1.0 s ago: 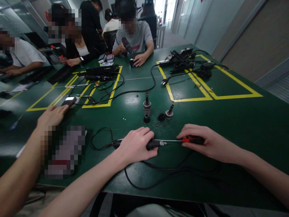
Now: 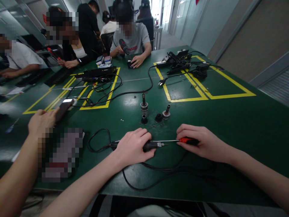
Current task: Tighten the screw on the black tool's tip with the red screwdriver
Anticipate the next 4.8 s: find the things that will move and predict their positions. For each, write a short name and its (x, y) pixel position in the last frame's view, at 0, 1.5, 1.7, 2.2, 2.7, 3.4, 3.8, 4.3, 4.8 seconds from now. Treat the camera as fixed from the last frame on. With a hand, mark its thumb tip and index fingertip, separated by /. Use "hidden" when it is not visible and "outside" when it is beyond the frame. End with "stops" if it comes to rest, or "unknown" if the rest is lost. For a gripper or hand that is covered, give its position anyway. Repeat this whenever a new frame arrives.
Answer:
right hand: (178, 141)/(178, 144) (180, 142)/(172, 144) (178, 142)/(172, 143) (181, 142)/(173, 148) (178, 143)/(174, 146) (177, 141)/(173, 144) (183, 145)/(181, 145) (180, 142)/(177, 143) (179, 141)/(176, 144)

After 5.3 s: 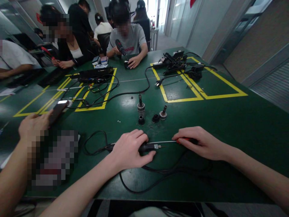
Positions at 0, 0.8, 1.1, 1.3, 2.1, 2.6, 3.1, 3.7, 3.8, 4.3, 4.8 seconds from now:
left hand: (151, 150)/(144, 148) (144, 149)/(144, 147) stops

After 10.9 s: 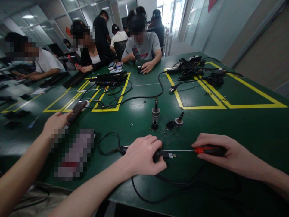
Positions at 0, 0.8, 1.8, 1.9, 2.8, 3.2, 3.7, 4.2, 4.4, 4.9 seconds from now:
right hand: (195, 154)/(191, 152) (197, 150)/(188, 152) (196, 148)/(187, 149) (195, 148)/(187, 150) (195, 153)/(187, 149) (196, 153)/(187, 149) (194, 155)/(187, 149) (195, 151)/(186, 150) (195, 154)/(187, 150) (196, 154)/(188, 148)

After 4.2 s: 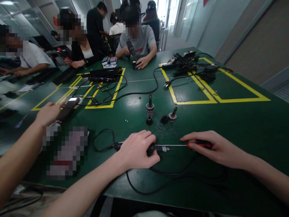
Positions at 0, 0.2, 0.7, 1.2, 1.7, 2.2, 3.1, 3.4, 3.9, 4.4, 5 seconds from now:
right hand: (187, 144)/(179, 143) (187, 146)/(180, 143) (187, 147)/(180, 141) (187, 144)/(180, 139) (188, 145)/(180, 142) (187, 146)/(180, 143) (186, 144)/(180, 148) (185, 144)/(181, 147) (184, 150)/(181, 151) (189, 147)/(184, 144) (184, 147)/(181, 146)

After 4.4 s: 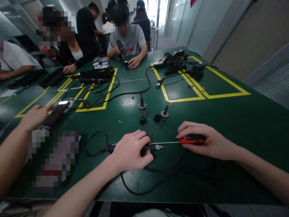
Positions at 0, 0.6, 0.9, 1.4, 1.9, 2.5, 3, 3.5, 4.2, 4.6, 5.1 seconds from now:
right hand: (180, 143)/(176, 141) (176, 144)/(174, 143) (177, 143)/(173, 144) (176, 143)/(172, 143) (177, 142)/(173, 145) (177, 143)/(173, 141) (177, 142)/(172, 141) (177, 143)/(172, 140) (177, 145)/(172, 143) (178, 145)/(171, 145) (174, 141)/(169, 143)

